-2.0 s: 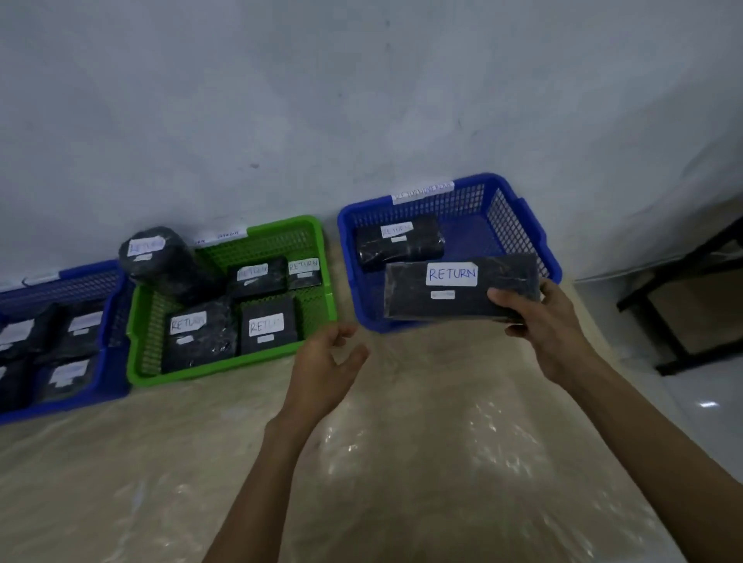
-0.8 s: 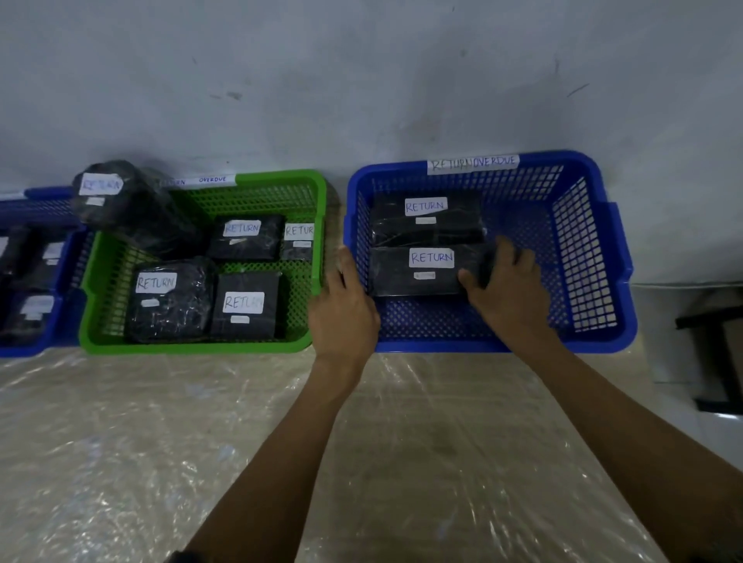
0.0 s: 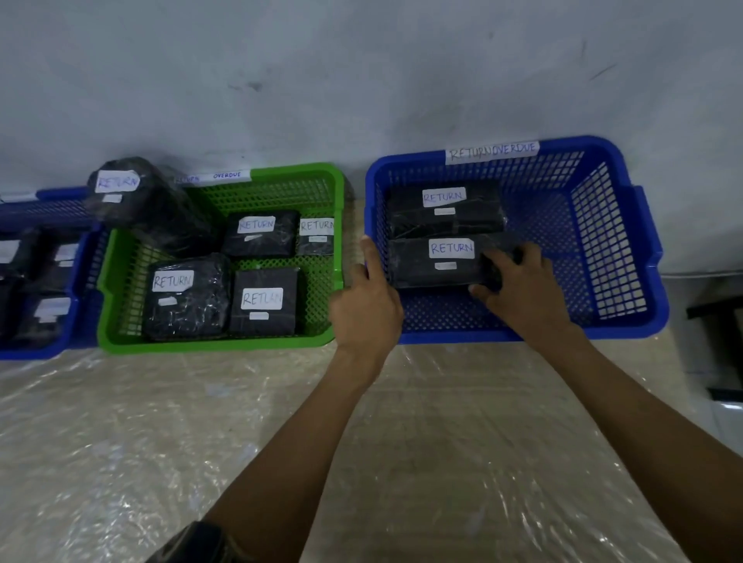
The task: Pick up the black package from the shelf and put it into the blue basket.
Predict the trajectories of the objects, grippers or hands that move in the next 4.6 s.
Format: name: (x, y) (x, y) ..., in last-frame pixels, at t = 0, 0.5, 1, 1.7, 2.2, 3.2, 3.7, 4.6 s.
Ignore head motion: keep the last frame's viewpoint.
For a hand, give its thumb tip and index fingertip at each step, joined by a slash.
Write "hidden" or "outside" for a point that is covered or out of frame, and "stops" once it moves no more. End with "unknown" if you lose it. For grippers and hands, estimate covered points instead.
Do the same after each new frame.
long black RETURN package: (450, 260) (448, 260) (447, 264) (445, 299) (445, 299) hidden hidden hidden
left hand: (385, 292)/(358, 246) (387, 291)/(358, 247) (392, 280)/(360, 241) outside outside outside outside outside
right hand: (473, 287)/(490, 247) (467, 281)/(491, 241) (479, 274)/(489, 254) outside outside outside outside outside

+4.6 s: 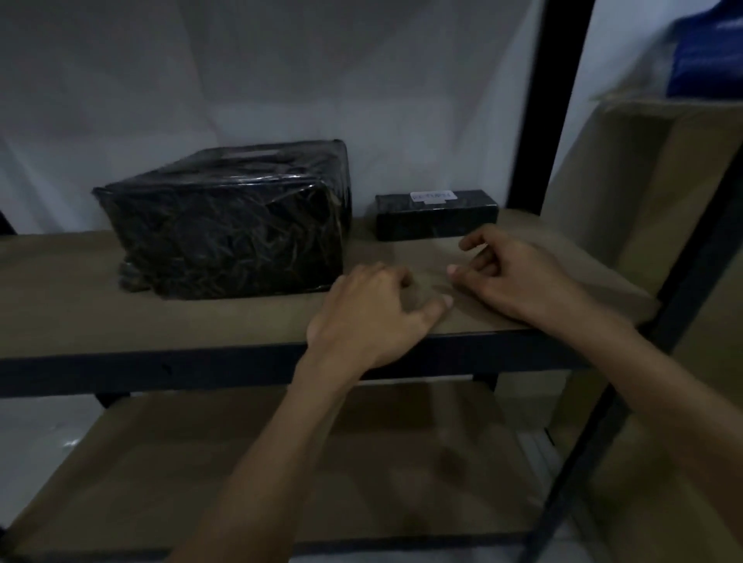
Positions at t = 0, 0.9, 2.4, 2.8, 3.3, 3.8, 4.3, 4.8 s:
flat black RETURN package: (435, 215) (434, 210) (418, 215) (419, 214) (445, 225) hidden hidden hidden
left hand: (451, 294)/(412, 280) (449, 293)/(409, 278) (452, 294)/(409, 278) (448, 291)/(408, 275) (434, 320)/(420, 319) unknown
right hand: (444, 268)/(454, 247) (470, 202)/(487, 226) (470, 215)/(475, 200) (468, 214)/(475, 199) (478, 218)/(490, 231) unknown

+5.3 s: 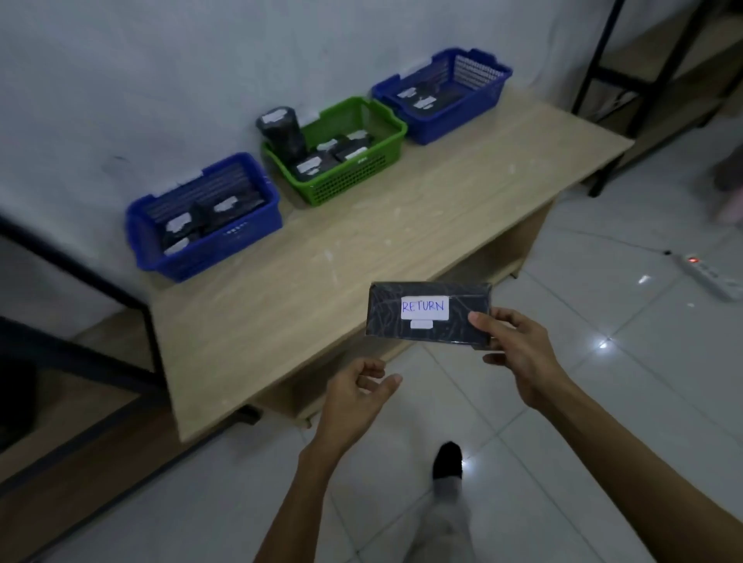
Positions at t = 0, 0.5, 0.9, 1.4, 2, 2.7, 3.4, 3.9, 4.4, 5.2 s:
flat black RETURN package: (428, 313) (554, 162) (585, 90) (537, 39) (484, 31) (464, 59) (463, 63) (465, 54) (482, 36) hidden
left hand: (399, 378)/(386, 372) (500, 223)/(491, 222) (538, 165)/(529, 167) (499, 105)/(493, 107) (479, 92)/(471, 102) (482, 87)/(471, 103) (482, 87)/(472, 101) (481, 89)/(471, 101) (470, 97)/(470, 99) (329, 386)/(328, 391)
right hand: (470, 314)/(476, 316) (577, 175)/(574, 184) (599, 101)/(593, 115) (553, 52)/(551, 67) (483, 54)/(484, 68) (464, 77)/(458, 88) (465, 95)/(458, 82) (466, 81)/(462, 74) (496, 97)/(488, 91) (377, 321)/(364, 309)

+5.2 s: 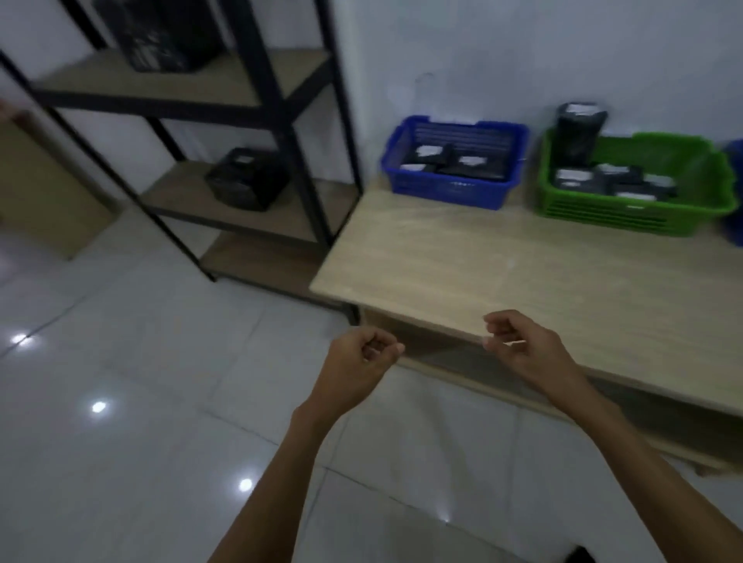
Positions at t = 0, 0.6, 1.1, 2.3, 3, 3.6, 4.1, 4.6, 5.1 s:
large black wrapped box: (246, 179) (246, 179) (246, 179) (247, 184) (226, 182) (241, 181) stops
left hand: (400, 346)/(397, 348) (177, 265)/(179, 267) (137, 223)/(139, 227) (209, 214)/(210, 208) (211, 213)/(211, 211) (210, 214)/(210, 209) (210, 214)/(210, 210) (196, 205)/(195, 198) (195, 204)/(195, 198)
right hand: (482, 343)/(482, 325) (230, 275)/(234, 265) (169, 225)/(177, 219) (233, 181)/(259, 182) (223, 210)/(234, 203) (233, 183)/(250, 187) (215, 212)/(220, 210) (209, 210)/(214, 207) (209, 190)/(217, 188)

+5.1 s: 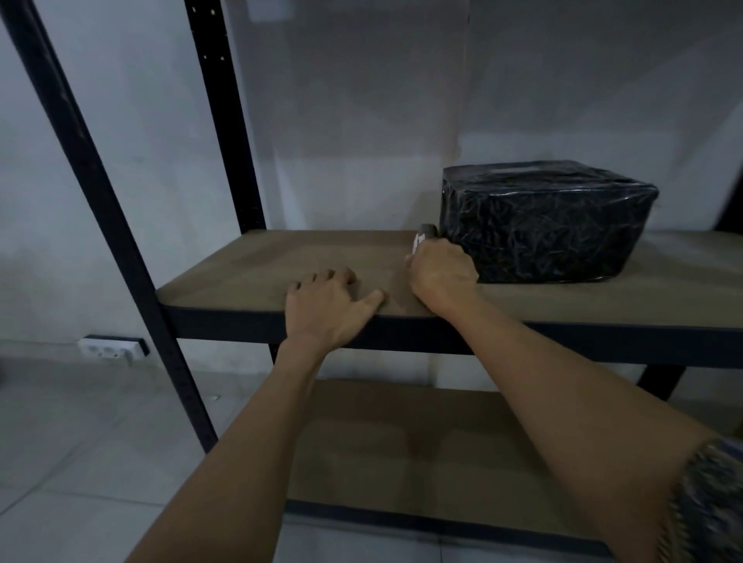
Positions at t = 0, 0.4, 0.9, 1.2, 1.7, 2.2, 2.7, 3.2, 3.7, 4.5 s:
small black cylindrical RETURN package: (424, 239) (386, 275) (389, 274) (398, 271) (390, 286) (383, 266) (370, 271) (372, 274) (372, 273) (359, 222)
left hand: (382, 286)/(353, 280) (378, 281)/(337, 233) (367, 269)/(351, 245) (381, 241)/(364, 258) (420, 244)/(368, 264) (373, 289)/(368, 259) (356, 291)/(355, 257) (354, 292)/(357, 259) (355, 293)/(360, 257) (340, 246)/(336, 213)
right hand: (419, 249)/(427, 248) (418, 268)/(414, 264) (438, 291)/(447, 280) (436, 289)/(445, 286) (442, 289)/(450, 290) (443, 288)/(452, 290) (442, 287)/(451, 292) (434, 294)/(449, 297) (419, 325)/(453, 299) (455, 349)/(454, 294)

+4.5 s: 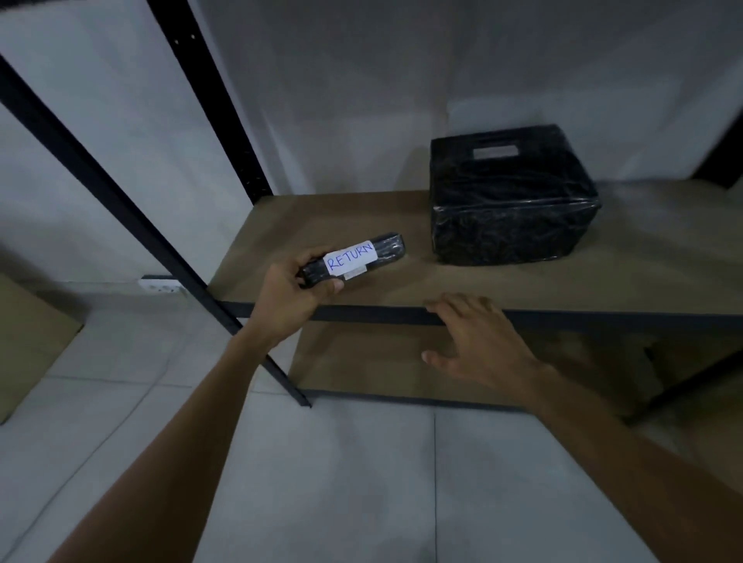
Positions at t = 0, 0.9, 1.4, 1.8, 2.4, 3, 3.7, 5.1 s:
small black cylindrical RETURN package: (352, 260) hidden hidden hidden hidden hidden hidden outside

